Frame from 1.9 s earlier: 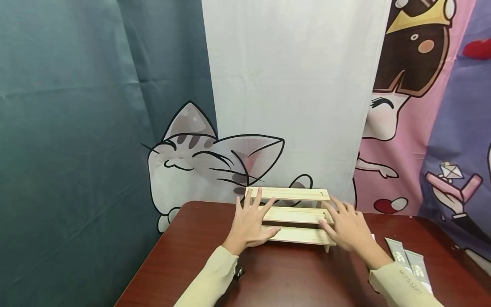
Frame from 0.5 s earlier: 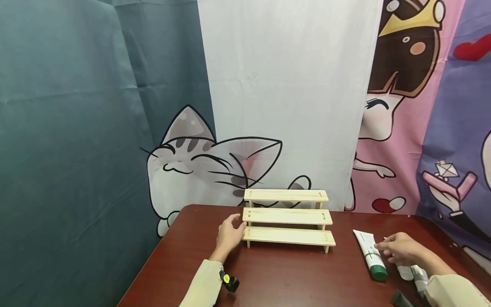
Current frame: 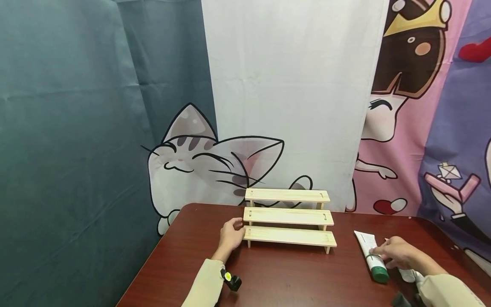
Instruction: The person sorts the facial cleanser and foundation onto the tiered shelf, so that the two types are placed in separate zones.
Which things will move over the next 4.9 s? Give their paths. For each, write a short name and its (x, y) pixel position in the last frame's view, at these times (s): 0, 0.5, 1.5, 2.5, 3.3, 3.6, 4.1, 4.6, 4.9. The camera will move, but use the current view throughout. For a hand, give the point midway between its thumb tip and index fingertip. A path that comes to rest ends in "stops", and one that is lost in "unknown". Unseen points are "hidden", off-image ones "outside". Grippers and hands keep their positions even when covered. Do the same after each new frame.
white tube with green cap: (371, 256) (369, 256) (366, 251) (333, 216) (311, 202) (305, 199) (293, 187) (278, 177) (270, 175)
right hand: (374, 256) (372, 256) (369, 250) (336, 217) (315, 202) (307, 198) (296, 188) (278, 179) (270, 176)

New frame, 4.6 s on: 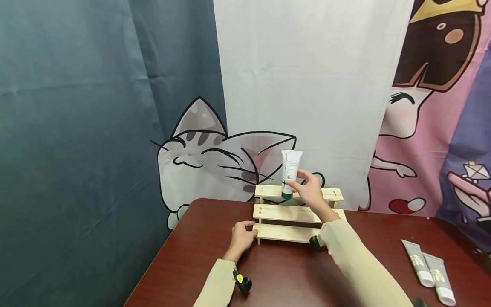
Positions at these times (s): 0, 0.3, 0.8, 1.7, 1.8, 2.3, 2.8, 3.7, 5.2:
white tube with green cap: (290, 174) (281, 172) (274, 171) stops
right hand: (289, 176) (281, 173) (275, 173) (272, 174) (272, 174) (272, 174) (274, 176) (283, 182) (307, 193)

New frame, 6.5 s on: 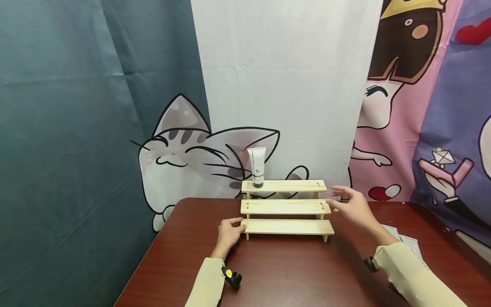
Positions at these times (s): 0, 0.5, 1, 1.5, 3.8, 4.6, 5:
grey tube with white cap: (391, 232) (391, 232) (391, 232) (391, 232) (392, 249) (372, 220) (366, 213)
right hand: (329, 195) (345, 203) (368, 214) (384, 224) (389, 246) (371, 219) (365, 211)

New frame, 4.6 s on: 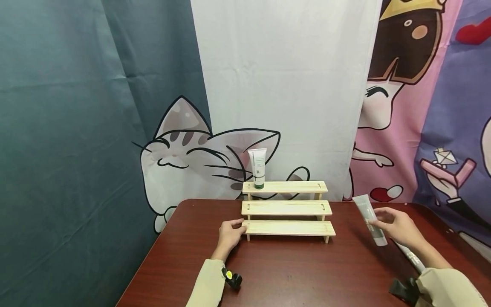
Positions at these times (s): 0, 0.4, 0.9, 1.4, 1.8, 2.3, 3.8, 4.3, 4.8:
grey tube with white cap: (371, 220) (364, 214) (356, 209) (347, 202) (338, 197) (329, 191) (298, 180) (292, 178) (288, 175)
right hand: (373, 220) (366, 212) (359, 208) (350, 201) (341, 196) (333, 190) (300, 179) (294, 177) (290, 174)

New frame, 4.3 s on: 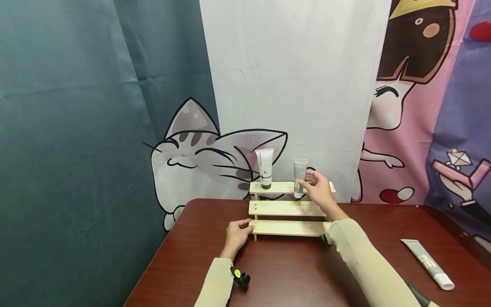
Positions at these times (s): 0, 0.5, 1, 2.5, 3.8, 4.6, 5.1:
grey tube with white cap: (299, 178) (295, 176) (290, 173) (281, 171) stops
right hand: (302, 177) (297, 174) (291, 171) (284, 169) (290, 172) (299, 175) (310, 179)

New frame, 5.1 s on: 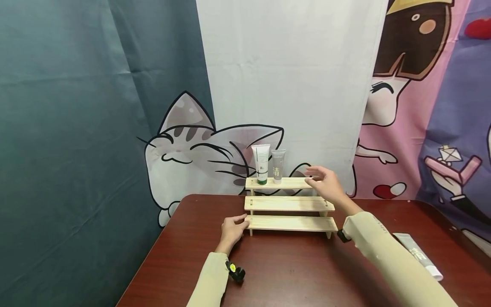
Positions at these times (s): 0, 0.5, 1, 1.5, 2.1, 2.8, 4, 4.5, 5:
grey tube with white cap: (418, 255) (418, 255) (418, 255) (418, 255) (418, 255) (418, 255) hidden hidden (411, 247)
right hand: (305, 174) (315, 178) (325, 188) (338, 195) (357, 209) (385, 220) unknown

